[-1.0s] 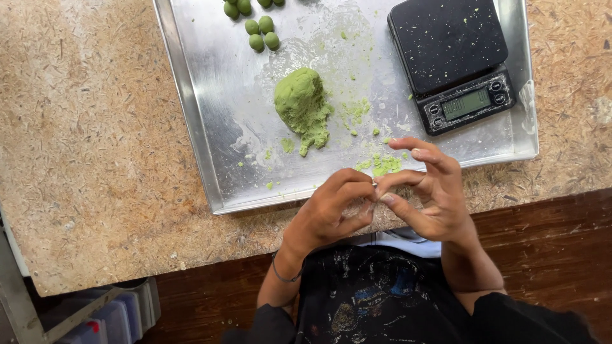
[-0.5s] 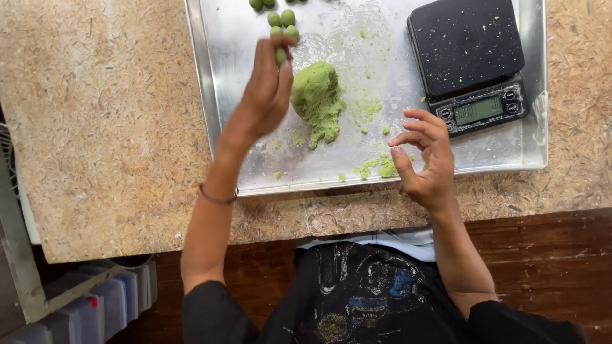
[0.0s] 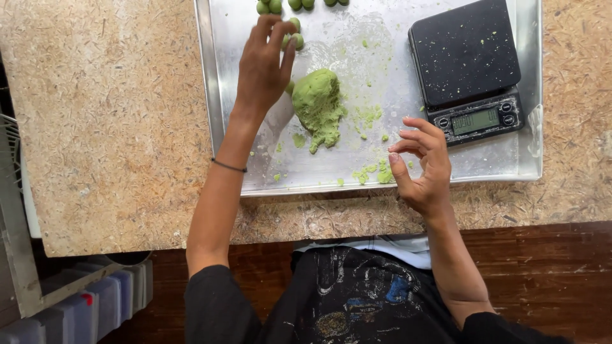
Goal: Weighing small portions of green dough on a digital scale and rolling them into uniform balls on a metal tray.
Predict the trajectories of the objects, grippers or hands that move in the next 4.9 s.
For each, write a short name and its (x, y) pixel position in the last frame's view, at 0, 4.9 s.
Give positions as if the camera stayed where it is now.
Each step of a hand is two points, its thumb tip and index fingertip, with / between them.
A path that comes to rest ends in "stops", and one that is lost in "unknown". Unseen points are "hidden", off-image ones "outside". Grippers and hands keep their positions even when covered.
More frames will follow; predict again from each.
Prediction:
small green dough ball: (290, 87) (302, 37)

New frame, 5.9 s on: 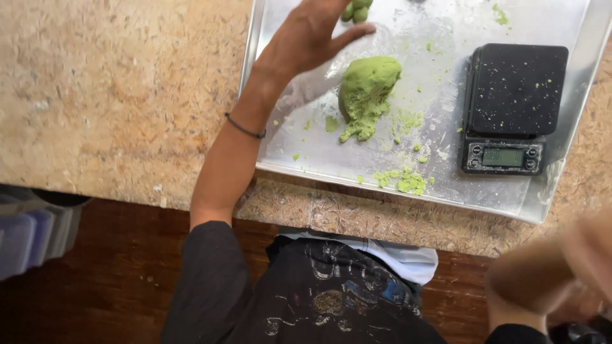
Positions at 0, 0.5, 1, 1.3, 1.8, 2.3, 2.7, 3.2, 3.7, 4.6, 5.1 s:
small crumbly portion of green dough: hidden hidden hidden hidden hidden hidden hidden (534, 29) (515, 70) stops
left hand: (371, 33)/outside (375, 89)/(373, 51) (375, 86)/(381, 48) (377, 84)/(384, 45) (381, 85)/(386, 45) (385, 85)/(386, 44) (385, 84)/(388, 43) (382, 80)/(382, 47) (383, 80)/(383, 45) stops

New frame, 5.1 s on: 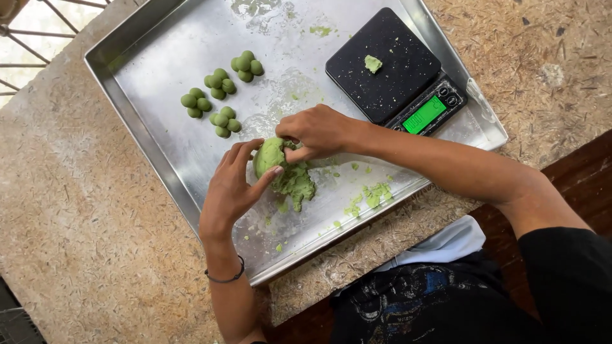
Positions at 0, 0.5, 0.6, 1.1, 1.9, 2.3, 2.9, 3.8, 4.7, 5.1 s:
right hand: (285, 150)/(291, 141) (292, 141)/(291, 138) (293, 139)/(291, 136) (295, 141)/(298, 135) (373, 67)/(377, 55) (369, 68)/(374, 61) (295, 149)/(295, 138) (299, 122)/(298, 120) (375, 49)/(380, 48) (309, 144)/(313, 136)

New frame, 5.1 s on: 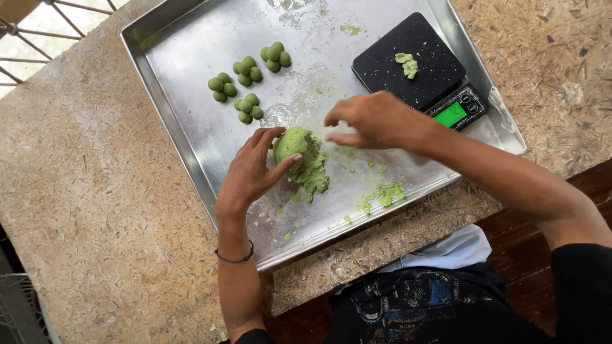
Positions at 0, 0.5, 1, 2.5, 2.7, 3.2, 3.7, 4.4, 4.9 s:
left hand: (301, 158)/(284, 131) (300, 156)/(284, 128) (301, 157)/(284, 128) (299, 157)/(285, 130) (297, 146)/(287, 120) (259, 79)/(249, 62) (251, 77)/(240, 57) (239, 76)/(223, 54) (236, 73)/(218, 49)
right hand: (330, 135)/(334, 128) (310, 139)/(315, 132) (313, 139)/(315, 134) (403, 61)/(423, 54) (390, 74)/(404, 70) outside/(232, 311) outside outside outside

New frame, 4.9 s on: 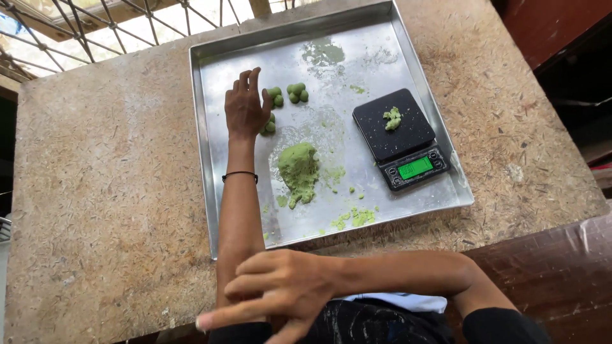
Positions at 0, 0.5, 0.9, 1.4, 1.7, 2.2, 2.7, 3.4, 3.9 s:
right hand: outside/(206, 311) (250, 309)/(209, 272) (250, 306)/(209, 267) (257, 332)/(211, 288) (254, 317)/(212, 273) (259, 316)/(219, 281) (255, 296)/(218, 257) (255, 305)/(218, 261) (255, 321)/(218, 274)

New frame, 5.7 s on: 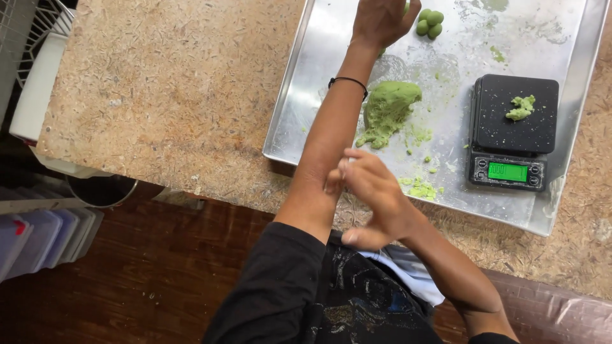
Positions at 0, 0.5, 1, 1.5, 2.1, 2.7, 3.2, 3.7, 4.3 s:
small crumbly portion of green dough: (521, 108) (521, 108) (521, 108) (521, 108) (521, 108) (521, 108) (525, 105) (512, 107) (444, 90)
right hand: (353, 235)/(336, 188) (352, 246)/(351, 178) (436, 185)/(430, 124) (450, 175)/(493, 123) (434, 165)/(510, 133) (486, 129)/(501, 111) (488, 117)/(542, 109) (495, 100)/(516, 121) (439, 67)/(427, 113)

